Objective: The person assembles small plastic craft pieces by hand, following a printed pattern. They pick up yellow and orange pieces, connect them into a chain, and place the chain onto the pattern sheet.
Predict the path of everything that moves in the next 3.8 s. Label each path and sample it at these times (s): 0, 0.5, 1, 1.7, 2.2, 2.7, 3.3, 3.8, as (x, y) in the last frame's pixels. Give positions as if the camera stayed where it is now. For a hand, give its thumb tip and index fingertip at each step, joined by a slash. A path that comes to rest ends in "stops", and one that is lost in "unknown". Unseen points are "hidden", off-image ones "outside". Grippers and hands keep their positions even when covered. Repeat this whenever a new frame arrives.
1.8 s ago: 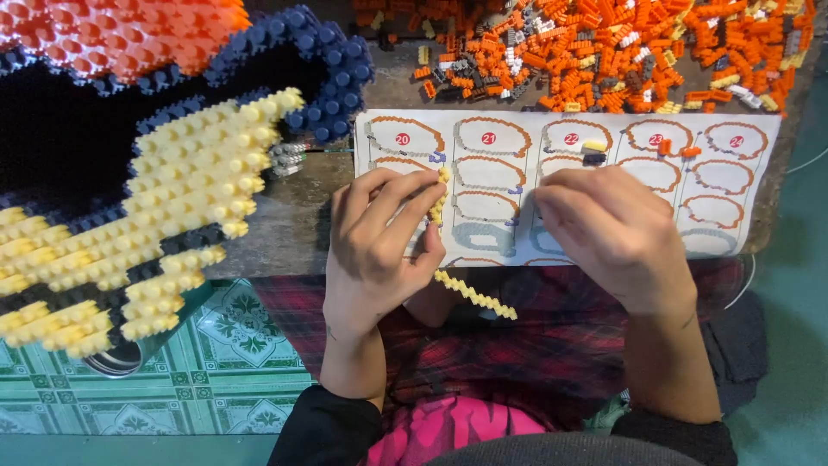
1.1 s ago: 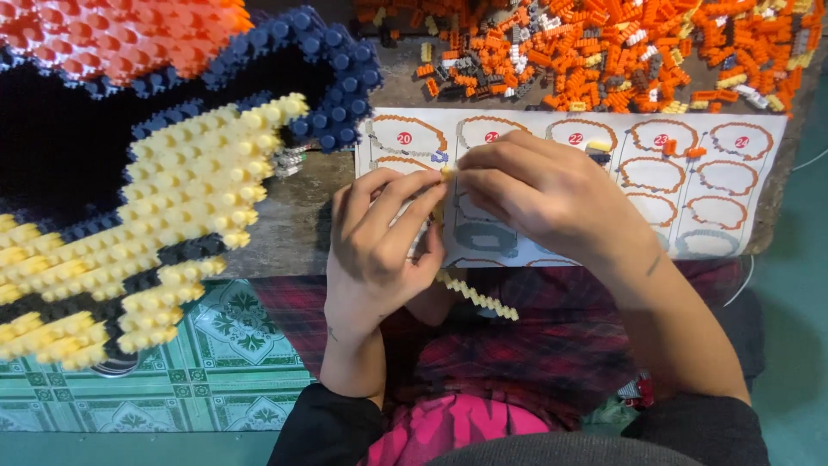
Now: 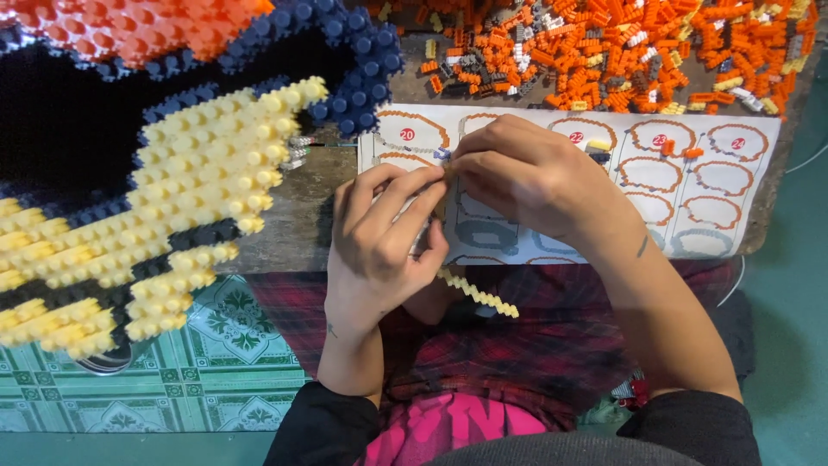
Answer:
small yellow brick: (600, 144) (600, 144) (600, 144) (600, 144) (600, 141) hidden hidden (458, 168)
right hand: (465, 179)/(456, 168) (464, 174)/(464, 170) (464, 179)/(462, 168) (624, 132)/(620, 113) (606, 142)/(609, 135) (577, 169)/(574, 157) (514, 184)/(504, 166) (478, 177)/(466, 157)

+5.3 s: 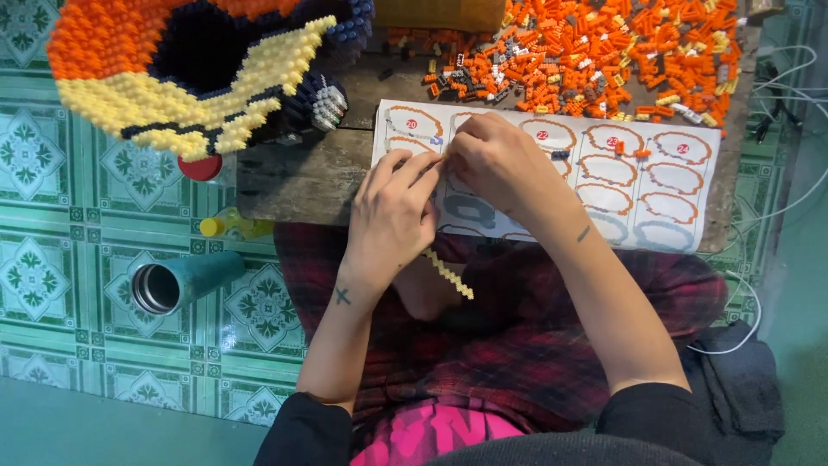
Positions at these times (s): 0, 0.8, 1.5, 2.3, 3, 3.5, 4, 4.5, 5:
yellow brick chain: (426, 246) (423, 244) (445, 215) (447, 214) (446, 214) (448, 212) (439, 219) (439, 226) (430, 226)
left hand: (423, 200)/(441, 166) (422, 198)/(441, 163) (430, 174)/(428, 142) (433, 172)/(427, 128) (432, 172)/(430, 129) (443, 176)/(434, 140) (440, 187)/(431, 144) (438, 190)/(435, 146) (433, 191)/(438, 151)
right hand: (454, 164)/(451, 150) (469, 238)/(465, 224) (512, 229)/(501, 209) (515, 231)/(505, 219) (515, 232)/(506, 220) (520, 221)/(508, 210) (547, 111)/(545, 102) (517, 159)/(510, 155) (508, 169)/(502, 166)

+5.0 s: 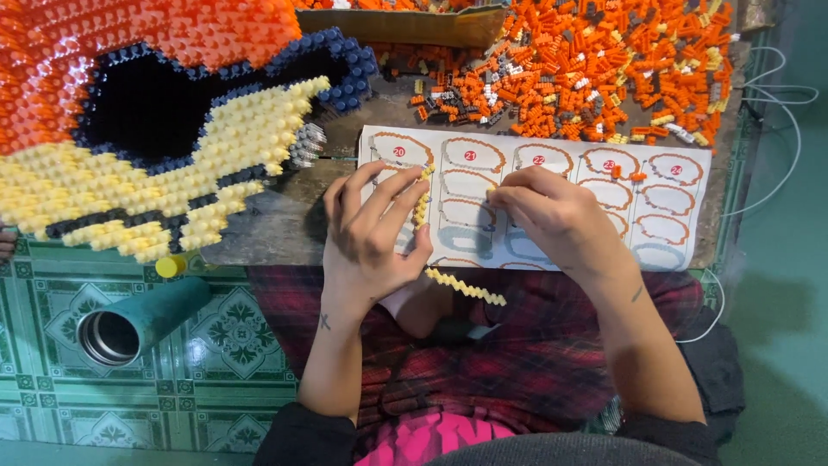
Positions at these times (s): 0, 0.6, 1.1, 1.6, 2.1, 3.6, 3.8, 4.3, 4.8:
yellow brick chain: (426, 261) (424, 262) (420, 267) (420, 265) (422, 267) (416, 267) (413, 270) stops
left hand: (426, 224)/(429, 182) (426, 226)/(430, 188) (422, 229)/(429, 188) (420, 228)/(429, 188) (421, 229)/(429, 187) (419, 207)/(426, 176) (424, 201)/(427, 177) stops
right hand: (503, 197)/(497, 196) (503, 199)/(496, 193) (496, 197)/(490, 189) (447, 176)/(443, 171) (447, 177)/(443, 172) (512, 163)/(502, 156) (476, 167)/(465, 158) (454, 168)/(447, 163) (447, 178)/(441, 172)

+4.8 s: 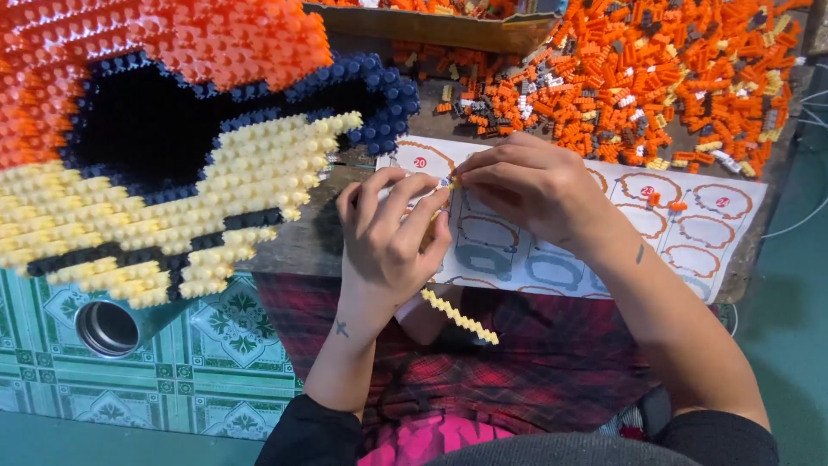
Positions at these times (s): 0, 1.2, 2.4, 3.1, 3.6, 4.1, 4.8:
right hand: (469, 186)/(464, 180) (464, 323)/(472, 293) (491, 117)/(496, 113) (520, 197)/(508, 173) (508, 208)/(496, 192) (478, 199)/(483, 196) (484, 197)/(484, 193)

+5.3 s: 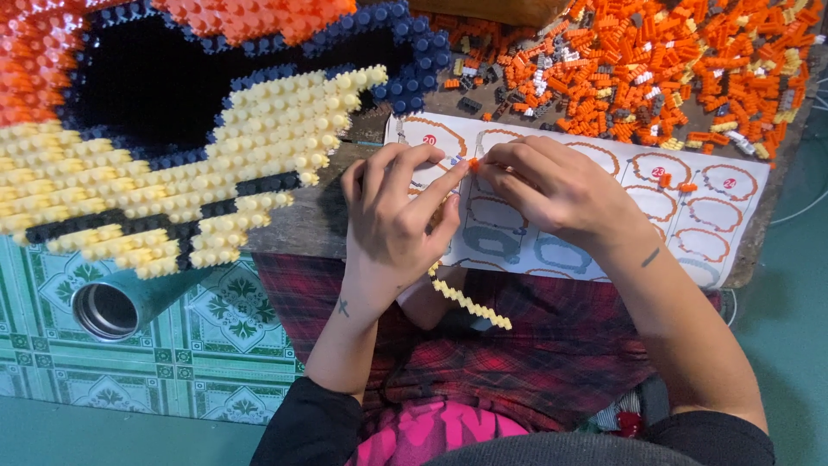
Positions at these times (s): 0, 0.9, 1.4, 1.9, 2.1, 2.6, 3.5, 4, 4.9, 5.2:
yellow brick chain: (433, 269) (435, 270) (435, 268) (436, 267) (437, 267) (440, 267) (442, 267) (462, 263) (461, 275) (460, 275)
left hand: (449, 200)/(464, 161) (449, 198)/(465, 157) (441, 196)/(464, 159) (435, 198)/(465, 159) (436, 197)/(465, 160) (437, 194)/(462, 155) (446, 197)/(461, 163) (456, 197)/(470, 179) (461, 200)/(473, 188) (458, 200)/(472, 190)
right hand: (491, 170)/(495, 173) (499, 177)/(485, 163) (531, 189)/(530, 179) (531, 190)/(527, 178) (538, 198)/(535, 179) (532, 117)/(534, 99) (551, 213)/(553, 192) (523, 199)/(521, 187) (488, 179)/(484, 174) (480, 185)/(486, 180)

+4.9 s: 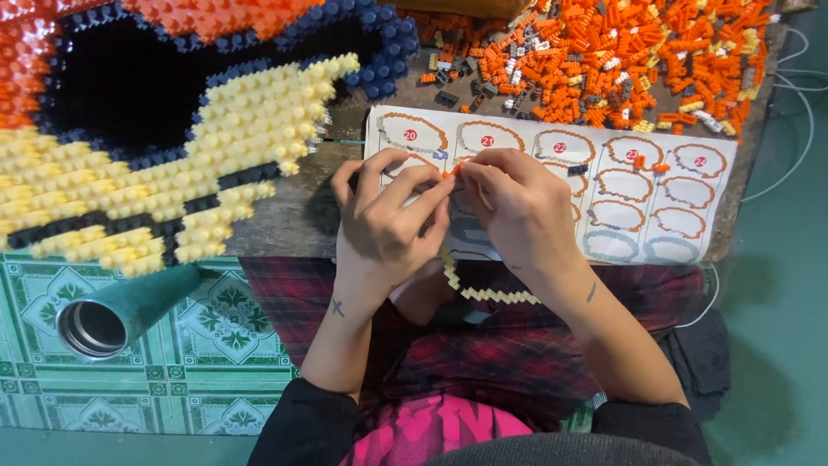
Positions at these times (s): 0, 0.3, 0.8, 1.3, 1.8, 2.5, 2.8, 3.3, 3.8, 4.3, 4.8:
yellow brick chain: (449, 265) (447, 266) (449, 271) (451, 271) (449, 274) (437, 266) (436, 261) (416, 272) (414, 273) (413, 275) (431, 267)
left hand: (444, 192)/(455, 180) (442, 193)/(454, 182) (444, 196)/(455, 185) (442, 196)/(453, 189) (443, 198)/(451, 189) (433, 197)/(450, 171) (431, 195)/(452, 168) (432, 201)/(460, 173) (427, 194)/(445, 173) (428, 197)/(448, 171) (435, 197)/(450, 179)
right hand: (469, 170)/(465, 165) (461, 177)/(467, 171) (461, 179)/(468, 171) (464, 180)/(463, 175) (483, 158)/(479, 158) (528, 140)/(535, 126) (539, 189)/(543, 179) (529, 200)/(529, 180) (524, 194)/(522, 182) (532, 192)/(529, 178) (507, 194)/(508, 181)

